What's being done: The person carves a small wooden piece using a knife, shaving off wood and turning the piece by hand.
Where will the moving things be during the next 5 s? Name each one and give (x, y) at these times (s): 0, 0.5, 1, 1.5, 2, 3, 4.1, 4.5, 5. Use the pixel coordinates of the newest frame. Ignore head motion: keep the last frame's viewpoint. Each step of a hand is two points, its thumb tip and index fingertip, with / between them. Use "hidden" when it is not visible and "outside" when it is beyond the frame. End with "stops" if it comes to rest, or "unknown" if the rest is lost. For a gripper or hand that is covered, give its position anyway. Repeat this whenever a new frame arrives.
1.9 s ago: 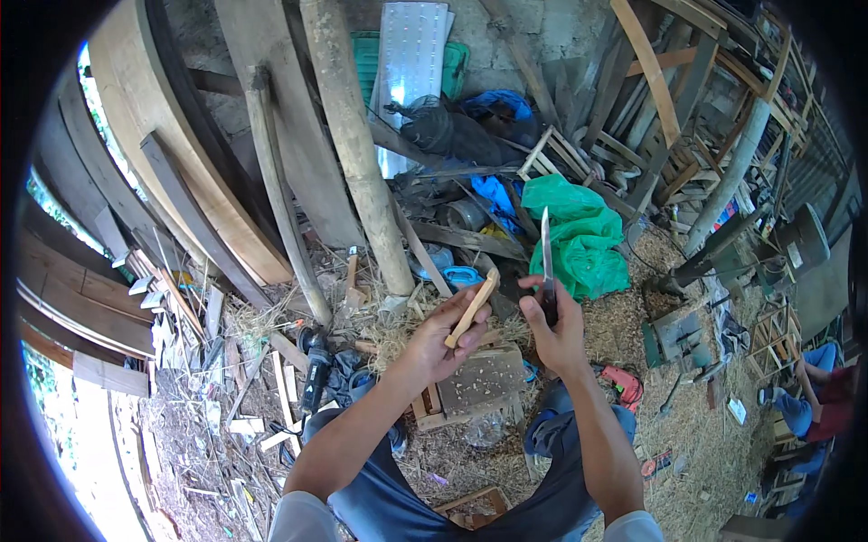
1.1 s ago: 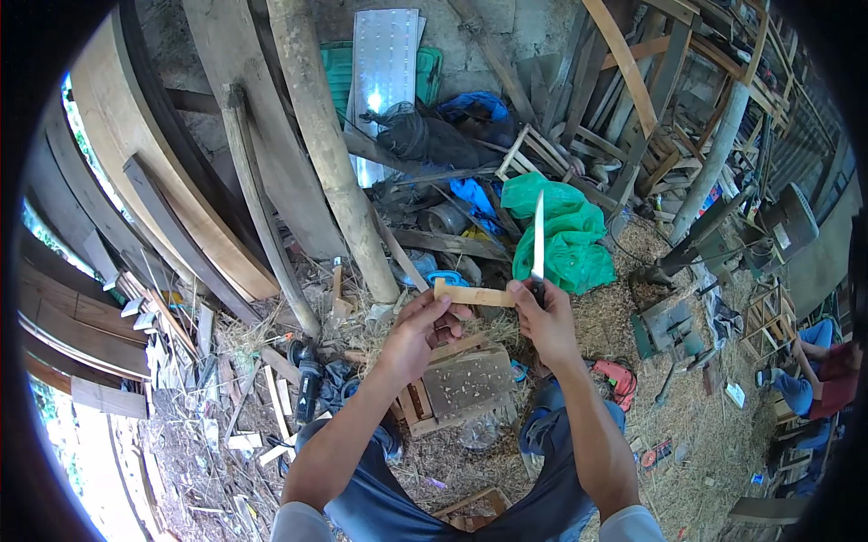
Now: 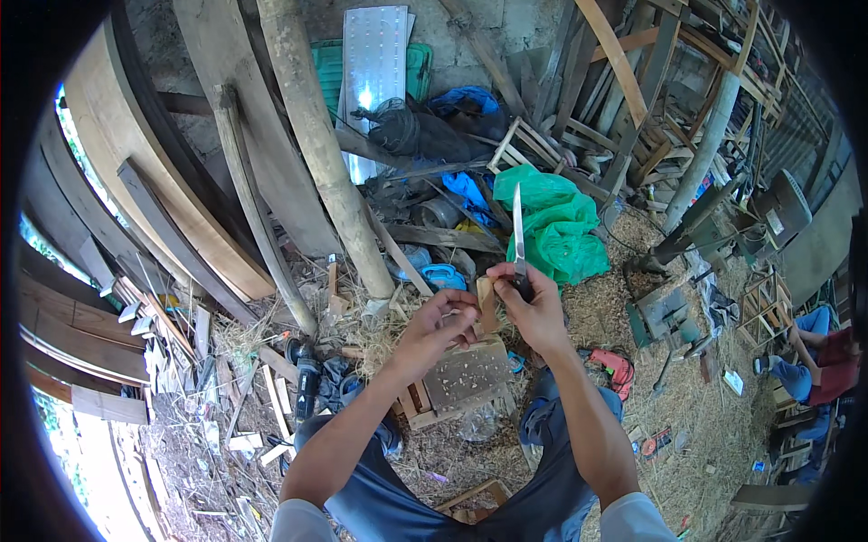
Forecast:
small carved wooden piece: (486, 305) (445, 298) (429, 312) (432, 341) (438, 360) (438, 362) (436, 359) (441, 360) (435, 363)
black-handled knife: (519, 244) (493, 261) (427, 329) (464, 329) (457, 357) (457, 379) hidden hidden hidden
left hand: (469, 309)/(476, 303) (440, 287)/(444, 285) (418, 305)/(428, 308) (427, 332)/(436, 338) (442, 360)/(444, 365) (431, 357)/(427, 341) (433, 356)/(427, 342) (436, 359)/(432, 340) (434, 362)/(426, 347)
right hand: (500, 283)/(494, 274) (500, 282)/(492, 276) (451, 332)/(451, 317) (465, 341)/(469, 327) (456, 374)/(465, 374) (457, 391)/(468, 384) (451, 396)/(455, 388) stops

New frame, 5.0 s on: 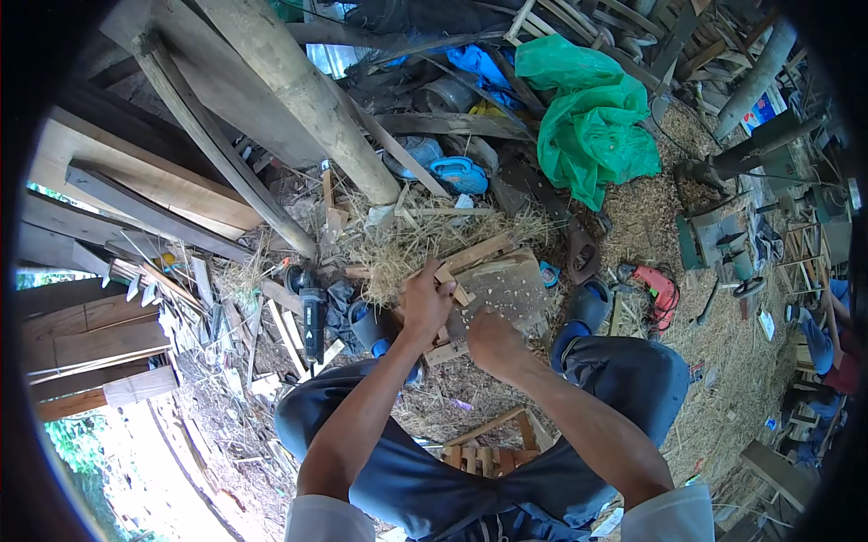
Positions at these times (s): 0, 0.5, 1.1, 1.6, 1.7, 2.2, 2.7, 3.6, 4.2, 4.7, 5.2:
small carved wooden piece: (454, 287) (456, 288) (463, 284) (460, 289) (458, 290) (458, 290) (463, 284) (460, 239) (484, 226) (476, 253) (462, 270)
black-handled knife: hidden hidden (468, 305) (469, 313) (465, 313) (469, 309) (474, 305) (472, 177) (496, 165) (500, 164) (503, 250)
left hand: (453, 286)/(442, 267) (452, 288)/(445, 267) (456, 286)/(450, 262) (455, 286)/(447, 266) (455, 289)/(446, 266) (455, 286)/(445, 267) (462, 282)/(453, 265) (458, 229)/(443, 185) (470, 225)/(452, 182) (469, 243)/(460, 199) (469, 288)/(461, 268)
right hand: (479, 334)/(485, 326) (479, 334)/(484, 325) (479, 313)/(485, 312) (484, 333)/(485, 322) (480, 326)/(485, 319) (474, 323)/(481, 317) (482, 314)/(490, 310) (482, 241)/(489, 237) (505, 217)/(511, 234) (499, 220)/(503, 211) (493, 262)/(497, 270)

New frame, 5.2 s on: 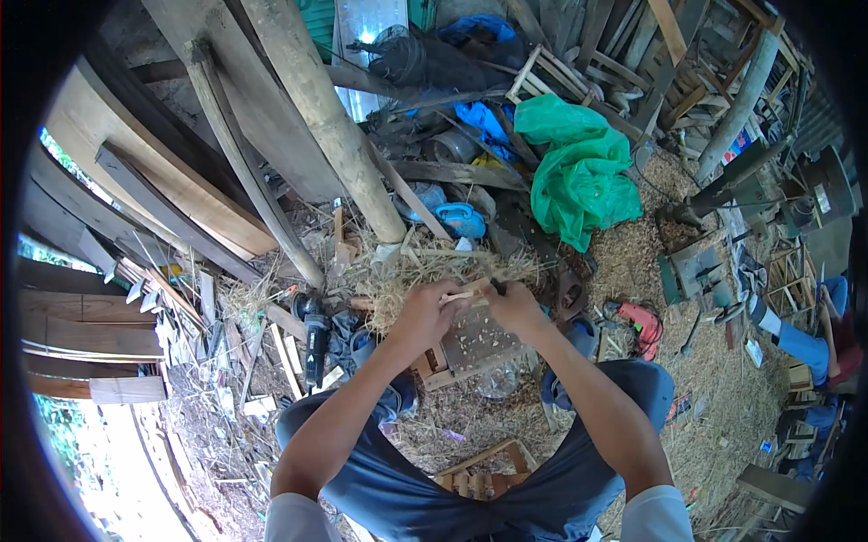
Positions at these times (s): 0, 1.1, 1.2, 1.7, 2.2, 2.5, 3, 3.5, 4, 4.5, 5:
small carved wooden piece: (458, 295) (443, 326) (444, 325) (446, 326) (447, 328) (443, 327) (446, 328) (445, 324) (444, 326) (445, 322) (444, 257)
black-handled knife: (494, 280) (457, 343) (457, 342) (460, 343) (454, 342) (451, 342) (451, 342) (451, 341) (451, 341) (452, 332) (498, 229)
left hand: (465, 310)/(458, 292) (436, 329)/(432, 316) (435, 328)/(435, 318) (436, 331)/(436, 315) (436, 331)/(439, 316) (434, 329)/(436, 311) (433, 337)/(436, 316) (435, 329)/(434, 310) (435, 330)/(433, 309) (438, 326)/(436, 306) (439, 262)/(430, 266)
right hand: (485, 290)/(488, 298) (468, 361)/(472, 360) (468, 355)/(472, 358) (469, 361)/(472, 360) (455, 350)/(461, 345) (450, 354)/(458, 352) (452, 350)/(460, 342) (449, 349)/(456, 346) (454, 361)/(456, 351) (458, 343)/(462, 348) (504, 275)/(503, 280)

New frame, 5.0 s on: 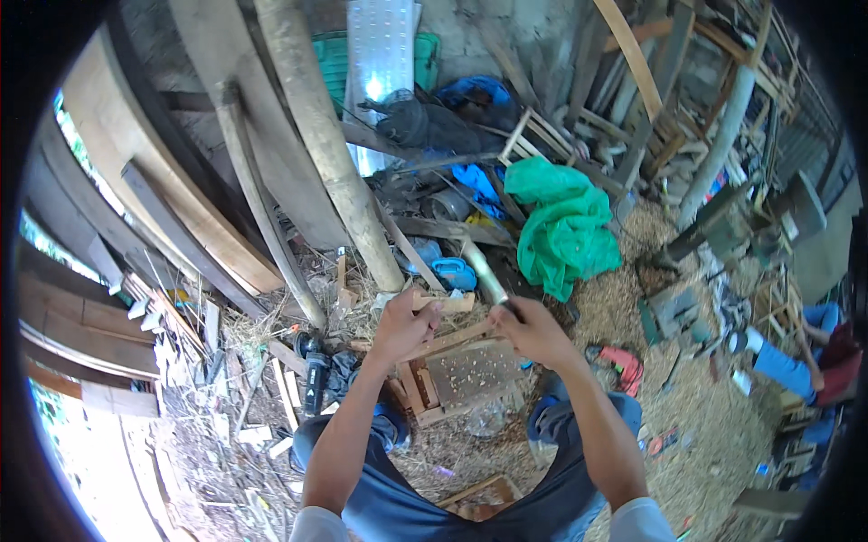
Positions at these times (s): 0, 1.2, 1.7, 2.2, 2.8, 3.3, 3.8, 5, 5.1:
small carved wooden piece: (443, 304) (467, 298) (454, 306) (442, 367) (443, 369) (444, 374) (445, 372) (445, 307) (445, 307)
black-handled knife: (490, 280) (559, 230) (496, 254) (470, 366) (463, 375) (456, 367) (449, 360) (496, 280) (491, 280)
left hand: (439, 307)/(432, 311) (455, 295)/(456, 302) (464, 308)/(458, 314) (441, 369)/(437, 364) (442, 372)/(438, 371) (451, 377)/(444, 378) (449, 378)/(450, 370) (431, 309)/(437, 314) (431, 308)/(437, 314)
right hand: (494, 318)/(493, 323) (541, 250)/(537, 269) (491, 290)/(491, 285) (475, 373)/(481, 372) (469, 384)/(477, 388) (464, 386)/(474, 387) (459, 371)/(465, 381) (477, 343)/(481, 325) (472, 347)/(476, 329)

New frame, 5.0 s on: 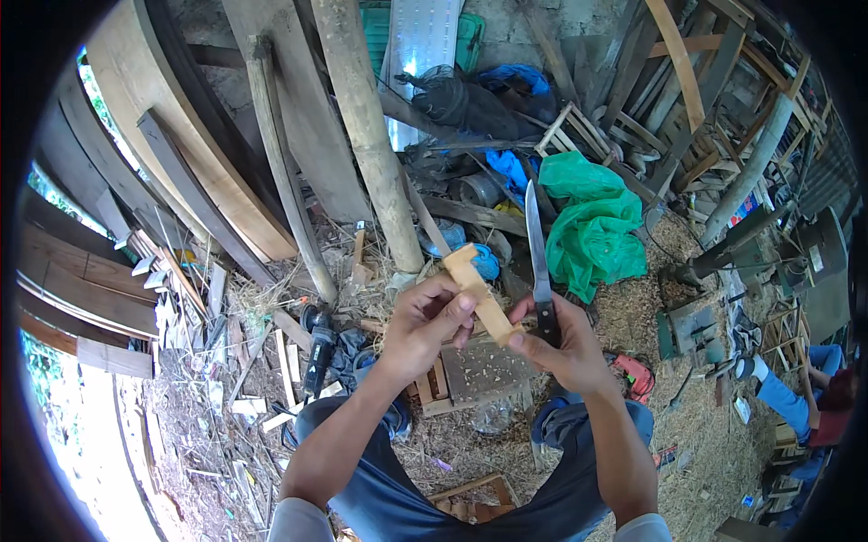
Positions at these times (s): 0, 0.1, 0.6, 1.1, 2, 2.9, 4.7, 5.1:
small carved wooden piece: (480, 294) (480, 295) (473, 312) (506, 348) (505, 348) (496, 347) (496, 315) (500, 317)
black-handled knife: (540, 271) (534, 270) (548, 275) (566, 272) (534, 281) (529, 268) (488, 343) (495, 331)
left hand: (466, 295)/(469, 301) (466, 294)/(470, 301) (470, 295)/(496, 311) (488, 318)/(498, 319) (497, 340)/(501, 300) (501, 333)/(486, 299) (494, 296)/(499, 312) (494, 308)/(503, 314)
right hand: (513, 338)/(517, 319) (506, 342)/(511, 323) (529, 305)/(533, 280) (524, 312)/(526, 312) (518, 310)/(520, 306) (513, 307)/(510, 308) (508, 338)/(517, 327) (524, 310)/(528, 308)

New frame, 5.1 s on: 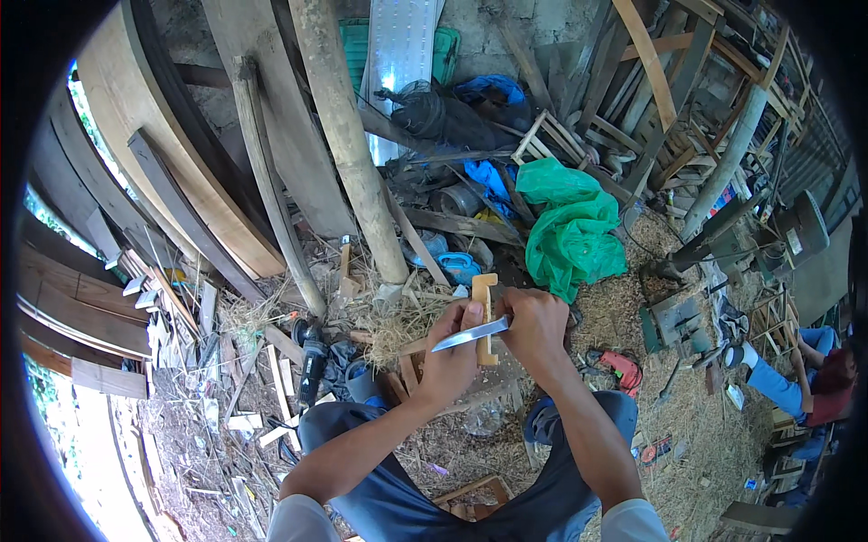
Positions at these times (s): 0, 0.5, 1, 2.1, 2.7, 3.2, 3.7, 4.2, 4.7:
small carved wooden piece: (483, 317) (476, 310) (487, 297) (453, 315) (446, 352) (453, 362) stops
black-handled knife: (480, 332) (531, 282) (529, 287) (497, 330) (477, 358) (462, 378) (458, 379) (457, 377) hidden
left hand: (477, 309)/(486, 314) (473, 301)/(470, 304) (487, 316)/(479, 306) (450, 316)/(444, 305) (441, 348)/(439, 332) (444, 353)/(440, 343) (441, 357)/(442, 347) (446, 357)/(448, 346) (451, 359)/(451, 351)
right hand: (507, 311)/(510, 308) (503, 312)/(514, 317) (502, 309)/(506, 305) (499, 346)/(503, 340) (479, 392)/(480, 391) (470, 398)/(470, 395) (460, 400)/(463, 394) (460, 402)/(463, 395) (455, 381)/(457, 384)

